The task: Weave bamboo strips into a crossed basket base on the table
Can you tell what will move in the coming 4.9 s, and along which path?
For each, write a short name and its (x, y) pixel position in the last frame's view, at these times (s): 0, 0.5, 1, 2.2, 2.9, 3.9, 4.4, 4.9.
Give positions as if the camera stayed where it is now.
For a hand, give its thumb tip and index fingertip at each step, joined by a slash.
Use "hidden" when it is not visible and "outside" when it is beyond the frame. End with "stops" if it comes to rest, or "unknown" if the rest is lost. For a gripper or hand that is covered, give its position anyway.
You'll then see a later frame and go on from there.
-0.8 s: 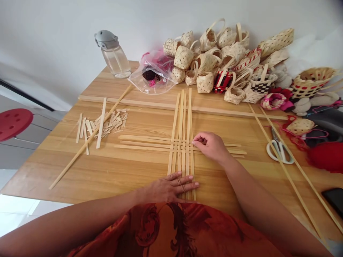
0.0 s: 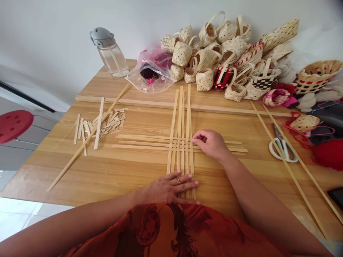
woven bamboo strip base: (181, 145) (181, 143) (180, 144) (180, 142) (180, 143) (181, 143) (180, 137) (181, 140)
left hand: (181, 205)/(197, 203) (167, 136)/(170, 133) (171, 136)/(166, 139) (170, 133)/(165, 139) (169, 132)/(164, 137) (168, 140)/(168, 133) (167, 134)/(168, 130) (167, 138)/(170, 127)
right hand: (193, 140)/(194, 142) (193, 139)/(194, 141) (193, 138)/(195, 141) (192, 136)/(195, 140) (192, 135)/(195, 139) (194, 142)/(199, 142) (193, 135)/(198, 137) (194, 135)/(193, 131)

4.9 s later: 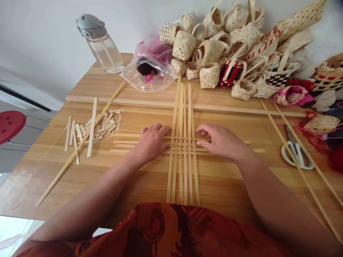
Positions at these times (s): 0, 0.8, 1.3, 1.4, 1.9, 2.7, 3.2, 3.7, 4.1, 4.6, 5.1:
left hand: (168, 143)/(171, 130) (179, 145)/(181, 139) (179, 144)/(182, 139) (179, 144)/(181, 139) (178, 142)/(181, 138) (171, 140)/(181, 136) (174, 143)/(182, 139) (176, 146)/(182, 138) (176, 147)/(181, 138) (175, 141)/(183, 137) (177, 145)/(182, 138)
right hand: (199, 140)/(197, 134) (190, 143)/(185, 141) (190, 144)/(187, 140) (189, 144)/(187, 139) (191, 141)/(188, 137) (191, 140)/(186, 138) (192, 142)/(186, 138) (188, 147)/(185, 139) (187, 148)/(184, 135) stops

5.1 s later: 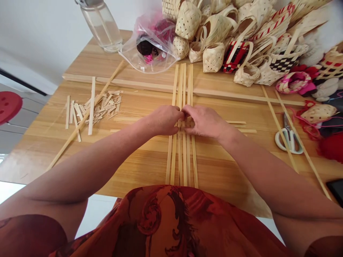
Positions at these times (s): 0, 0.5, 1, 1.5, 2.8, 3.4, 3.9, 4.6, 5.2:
left hand: (177, 127)/(182, 121) (185, 128)/(187, 119) (183, 126)/(186, 119) (175, 127)/(178, 120) (172, 132)/(181, 120) (172, 129)/(182, 122) (168, 124)/(176, 118) (167, 122)/(175, 121) (168, 121)/(174, 121)
right hand: (185, 128)/(183, 117) (194, 129)/(187, 119) (194, 126)/(187, 117) (185, 128)/(182, 117) (191, 132)/(183, 116) (188, 130)/(183, 118) (183, 126)/(183, 118) (177, 125)/(183, 121) (177, 124)/(182, 120)

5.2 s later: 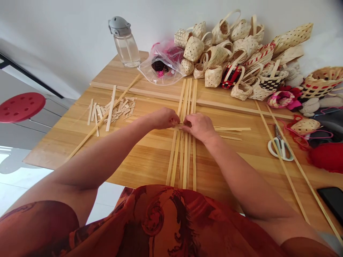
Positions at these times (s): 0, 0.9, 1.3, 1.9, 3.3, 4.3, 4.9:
left hand: (173, 124)/(178, 124) (180, 131)/(180, 130) (174, 130)/(174, 127) (175, 132)/(176, 128) (165, 125)/(161, 124) (164, 124)/(164, 124) (169, 126)/(164, 126)
right hand: (181, 127)/(185, 125) (190, 137)/(193, 131) (185, 138)/(190, 129) (184, 137)/(190, 130) (171, 141)/(176, 121) (171, 144)/(165, 134) (170, 145)/(165, 137)

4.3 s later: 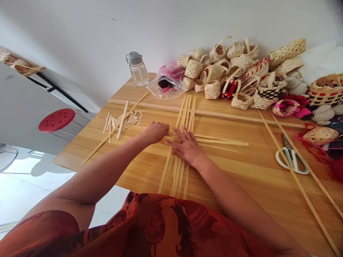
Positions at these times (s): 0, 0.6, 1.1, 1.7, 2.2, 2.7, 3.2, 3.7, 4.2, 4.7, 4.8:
left hand: (166, 133)/(166, 133) (170, 135)/(166, 135) (169, 133)/(167, 135) (169, 135)/(166, 135) (168, 127)/(170, 128) (176, 125)/(177, 119) (177, 124)/(179, 121) (184, 127)/(179, 125) (187, 121)/(183, 121) (191, 120)/(190, 115) (191, 121)/(191, 118)
right hand: (172, 151)/(167, 142) (171, 153)/(167, 145) (170, 153)/(167, 145) (171, 153)/(167, 145) (188, 133)/(182, 129) (193, 133)/(187, 130) (188, 134)/(184, 134) (194, 129)/(199, 120) (190, 128)/(192, 129) stops

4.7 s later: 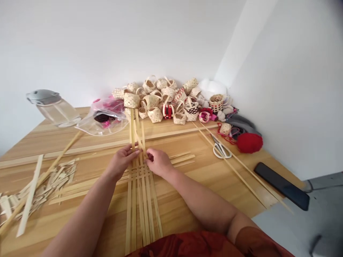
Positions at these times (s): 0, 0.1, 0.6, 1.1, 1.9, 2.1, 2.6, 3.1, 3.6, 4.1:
long bamboo strip: (229, 165) (229, 165) (229, 165) (215, 148) (153, 156) (159, 160) (137, 162) (139, 166) (137, 163) (134, 163)
left hand: (141, 152)/(140, 145) (142, 152)/(142, 147) (142, 149)/(141, 151) (141, 150)/(141, 153) (140, 149)/(138, 153) (141, 150)/(139, 152) (142, 150)/(140, 150) (142, 149)/(140, 151) (133, 150)/(128, 140) (125, 166)/(122, 169)
right hand: (145, 160)/(147, 159) (145, 161)/(147, 161) (193, 141)/(194, 139) (216, 148)/(216, 149) (160, 153)/(161, 150) (166, 156)/(170, 158) (149, 157)/(152, 159) (155, 156)/(160, 159) (156, 157)/(158, 158) (155, 157)/(157, 157)

